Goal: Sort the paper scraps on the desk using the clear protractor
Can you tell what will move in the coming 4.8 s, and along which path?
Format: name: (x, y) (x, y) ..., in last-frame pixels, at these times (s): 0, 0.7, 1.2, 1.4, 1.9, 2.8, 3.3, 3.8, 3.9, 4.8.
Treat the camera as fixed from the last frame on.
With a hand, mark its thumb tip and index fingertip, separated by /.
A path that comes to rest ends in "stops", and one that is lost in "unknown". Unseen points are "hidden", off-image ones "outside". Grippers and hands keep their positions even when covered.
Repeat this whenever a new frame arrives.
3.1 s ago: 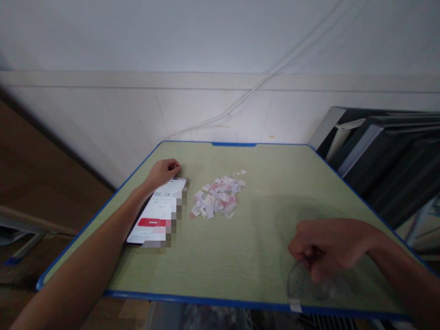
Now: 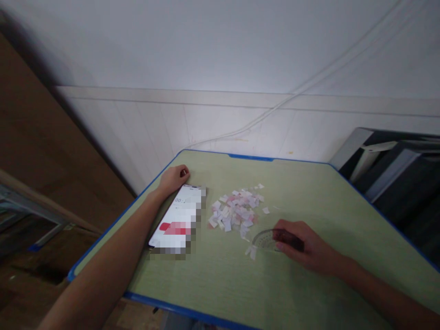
clear plastic protractor: (270, 241) (247, 296) (245, 305) (271, 294) (272, 290) (304, 287) (277, 235) (262, 229) (259, 228) (259, 234)
white paper strip: (253, 253) (230, 316) (234, 320) (262, 324) outside hidden hidden hidden hidden hidden
right hand: (275, 245)/(275, 246) (262, 300)/(254, 302) (262, 312)/(256, 313) (285, 295)/(291, 299) (286, 295)/(299, 292) (312, 288)/(322, 290) (287, 242)/(293, 250) (267, 233)/(274, 241) (266, 233)/(273, 240) (265, 237)/(274, 244)

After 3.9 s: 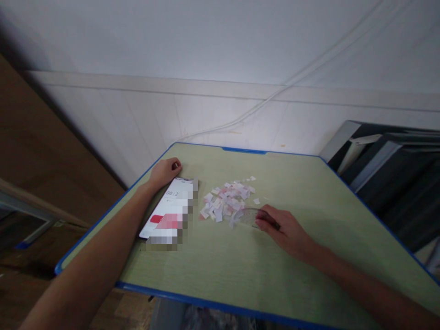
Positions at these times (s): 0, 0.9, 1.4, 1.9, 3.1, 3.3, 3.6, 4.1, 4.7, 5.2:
clear plastic protractor: (250, 218) (250, 223) (261, 225) (261, 216) (244, 222) (238, 240) (242, 223) (240, 226) (239, 231) (239, 230)
right hand: (256, 223)/(263, 229) (255, 226)/(264, 232) (266, 225)/(275, 232) (267, 219)/(277, 229) (252, 227)/(256, 236) (246, 240)/(251, 248) (249, 227)/(250, 234) (248, 230)/(248, 237) (247, 235)/(249, 242) (246, 235)/(251, 243)

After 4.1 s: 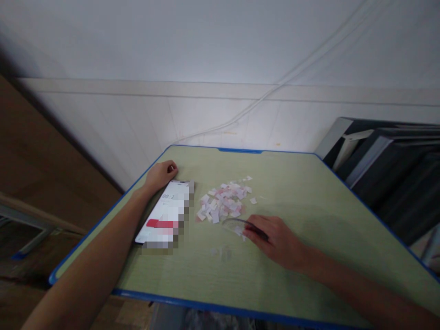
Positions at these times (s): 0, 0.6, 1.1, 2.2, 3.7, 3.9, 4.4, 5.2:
right hand: (245, 230)/(246, 237) (244, 234)/(247, 242) (244, 235)/(249, 242) (245, 232)/(253, 242) (244, 235)/(251, 244) (244, 235)/(252, 244) (245, 238)/(253, 246) (246, 239)/(252, 245)

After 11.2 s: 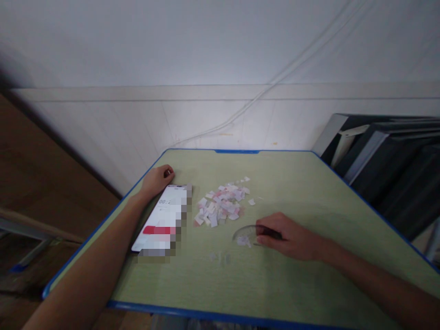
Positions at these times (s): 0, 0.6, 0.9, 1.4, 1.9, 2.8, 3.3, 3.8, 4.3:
clear plastic protractor: (249, 235) (269, 254) (287, 288) (275, 280) (233, 246) (210, 292) (262, 287) (269, 302) (255, 232)
square white paper scrap: (241, 241) (266, 280) (292, 321) (303, 324) (303, 324) (303, 324) (303, 324) (304, 328) hidden
right hand: (257, 239)/(268, 245) (273, 254)/(286, 257) (298, 285)/(302, 288) (285, 282)/(295, 287) (241, 252)/(230, 237) (219, 303)/(210, 276) (271, 292)/(287, 284) (284, 324)/(305, 316) (267, 235)/(257, 239)

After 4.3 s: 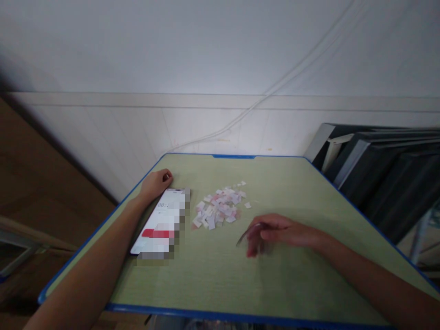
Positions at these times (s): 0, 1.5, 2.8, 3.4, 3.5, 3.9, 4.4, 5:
clear plastic protractor: (251, 234) (268, 216) (262, 200) (260, 194) (257, 193) (259, 197) (253, 180) (250, 179)
right hand: (262, 236)/(253, 241) (265, 207)/(262, 208) (263, 203)/(262, 195) (261, 197)/(256, 190) (261, 196)/(255, 189) (262, 195)/(257, 189) (258, 182)/(252, 174) (254, 182)/(247, 174)

